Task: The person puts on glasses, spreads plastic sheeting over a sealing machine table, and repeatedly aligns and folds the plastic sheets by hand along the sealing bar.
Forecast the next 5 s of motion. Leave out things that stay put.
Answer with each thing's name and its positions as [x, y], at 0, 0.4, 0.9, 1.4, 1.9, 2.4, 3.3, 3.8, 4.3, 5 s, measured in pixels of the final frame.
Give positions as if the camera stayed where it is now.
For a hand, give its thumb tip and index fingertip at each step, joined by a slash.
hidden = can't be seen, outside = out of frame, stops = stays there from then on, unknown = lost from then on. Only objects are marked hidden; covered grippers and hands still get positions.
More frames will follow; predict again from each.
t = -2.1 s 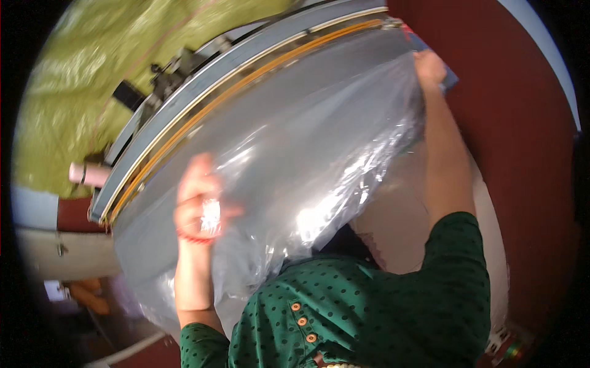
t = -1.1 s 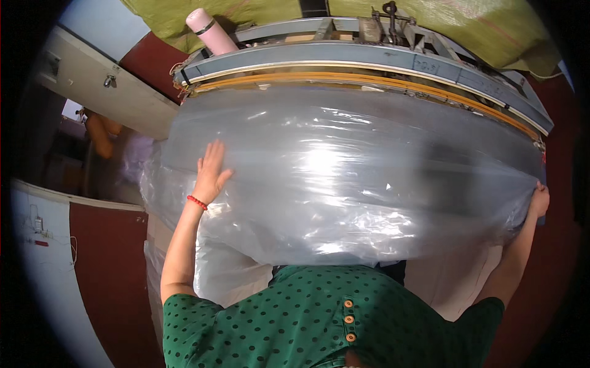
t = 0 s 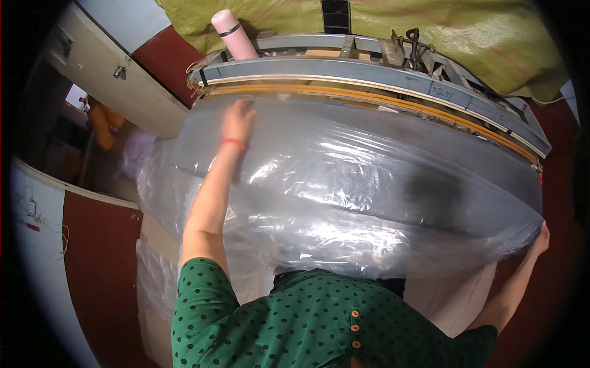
large clear plastic sheet: [341, 193] [389, 177] [394, 168] [386, 174] [379, 201] [332, 220] [342, 204] [352, 191] [349, 206] [350, 198]
left hand: [253, 111]/[249, 111] [215, 90]/[218, 97] [219, 87]/[219, 92] [204, 95]/[207, 102] [275, 108]/[282, 117] [321, 157]/[316, 158] [193, 201]/[200, 200] [224, 148]/[221, 129] [256, 147]/[252, 130] [259, 112]/[253, 111]
right hand: [545, 221]/[543, 222] [549, 188]/[545, 188] [529, 157]/[529, 163] [534, 155]/[533, 157] [560, 226]/[563, 227] [340, 164]/[339, 157] [522, 172]/[519, 174] [537, 206]/[536, 209] [539, 216]/[538, 221] [545, 231]/[541, 228]

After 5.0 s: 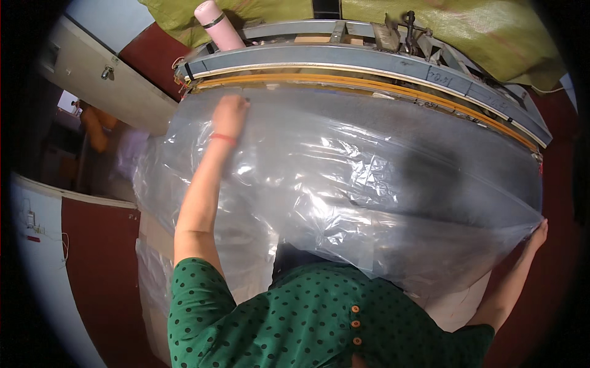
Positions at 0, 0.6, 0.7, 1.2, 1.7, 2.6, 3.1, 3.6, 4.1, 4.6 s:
large clear plastic sheet: [346, 189] [374, 185] [387, 177] [400, 164] [401, 166] [360, 185] [379, 191] [384, 185] [393, 206] [406, 196]
left hand: [247, 104]/[241, 103] [223, 89]/[222, 93] [206, 86]/[210, 96] [206, 81]/[207, 86] [204, 86]/[208, 86] [252, 177]/[246, 152] [280, 125]/[278, 113] [286, 84]/[284, 85] [320, 109]/[311, 107] [299, 79]/[299, 81]
right hand: [546, 220]/[541, 217] [555, 201]/[553, 197] [551, 183]/[552, 181] [529, 143]/[528, 147] [538, 147]/[537, 146] [505, 173]/[506, 177] [516, 196]/[517, 201] [519, 199]/[518, 203] [518, 252]/[515, 254] [538, 213]/[535, 211]

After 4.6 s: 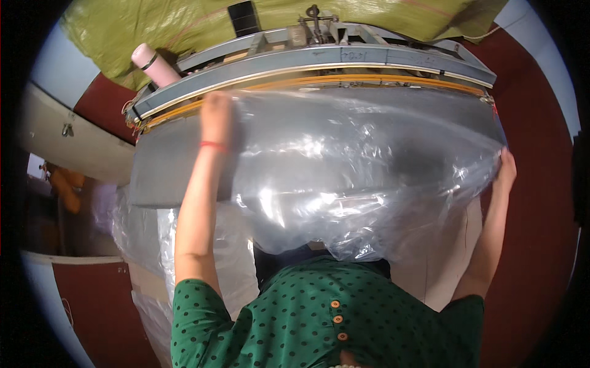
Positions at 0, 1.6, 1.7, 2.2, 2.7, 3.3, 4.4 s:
large clear plastic sheet: [355, 175] [333, 191] [329, 194] [340, 188] [261, 173] [261, 171] [140, 244]
left hand: [227, 97]/[229, 99] [247, 130]/[252, 127] [255, 141]/[261, 135] [238, 248]/[242, 248] [134, 160]/[132, 166] [132, 146]/[131, 142] [117, 255]/[112, 257]
right hand: [504, 150]/[501, 150] [463, 138]/[464, 132] [393, 115]/[396, 94] [416, 45]/[409, 45] [484, 116]/[483, 117] [499, 127]/[506, 131] [141, 283]/[132, 267]

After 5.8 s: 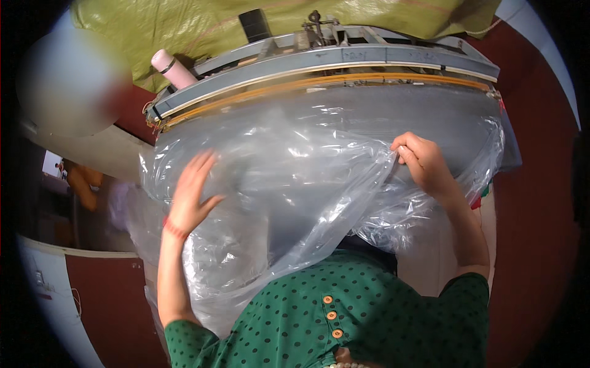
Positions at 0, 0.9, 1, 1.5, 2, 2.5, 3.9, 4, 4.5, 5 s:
large clear plastic sheet: [309, 189] [389, 178] [389, 176] [408, 166] [361, 177] [300, 186] [327, 183] [322, 162] [326, 147] [324, 147]
left hand: [220, 198]/[214, 156] [389, 122]/[379, 119] [380, 130]/[373, 128] [341, 153]/[337, 151] [218, 206]/[214, 200] [208, 200]/[198, 170] [203, 137]/[202, 137] [179, 123]/[182, 126] [181, 117]/[183, 122] [174, 123]/[178, 119]
right hand: [404, 150]/[400, 150] [418, 108]/[415, 110] [424, 109]/[421, 111] [497, 138]/[501, 142] [497, 134]/[501, 138] [501, 130]/[505, 135] [532, 126]/[528, 124] [519, 104]/[516, 104] [460, 79]/[462, 83] [471, 77]/[473, 81]

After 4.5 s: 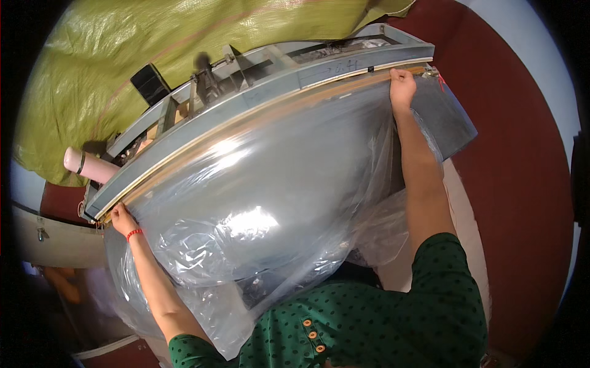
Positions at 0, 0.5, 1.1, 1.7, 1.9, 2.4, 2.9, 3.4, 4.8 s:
large clear plastic sheet: [267, 198] [265, 203] [224, 265] [268, 245] [271, 247] [259, 258] [266, 236] [267, 221] [306, 210]
left hand: [120, 201]/[123, 205] [114, 210]/[117, 204] [111, 278]/[107, 272] [198, 276]/[180, 253] [197, 274]/[173, 252] [176, 280]/[167, 272] [154, 211]/[150, 209] [125, 208]/[129, 210] [276, 298]/[271, 287]
right hand: [395, 70]/[397, 74] [407, 65]/[410, 68] [230, 179]/[237, 176] [423, 124]/[426, 128] [437, 123]/[441, 124] [438, 121]/[440, 121] [439, 122]/[442, 123] [414, 89]/[414, 89] [452, 173]/[445, 168]

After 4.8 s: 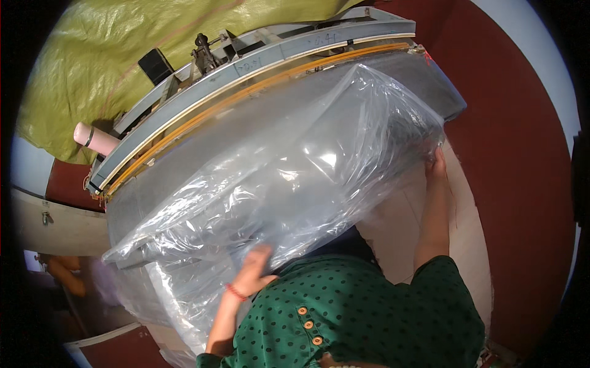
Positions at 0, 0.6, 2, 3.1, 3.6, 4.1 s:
large clear plastic sheet: [295, 179] [213, 212] [254, 223] [254, 195] [324, 164] [341, 160]
left hand: [266, 267]/[261, 256] [95, 274]/[90, 269] [204, 301]/[206, 294] [116, 211]/[109, 212] [391, 215]/[400, 207] [429, 209]/[432, 204]
right hand: [441, 146]/[433, 142] [226, 103]/[219, 101] [418, 86]/[411, 85] [442, 81]/[445, 79] [433, 77]/[436, 82] [433, 76]/[436, 81]

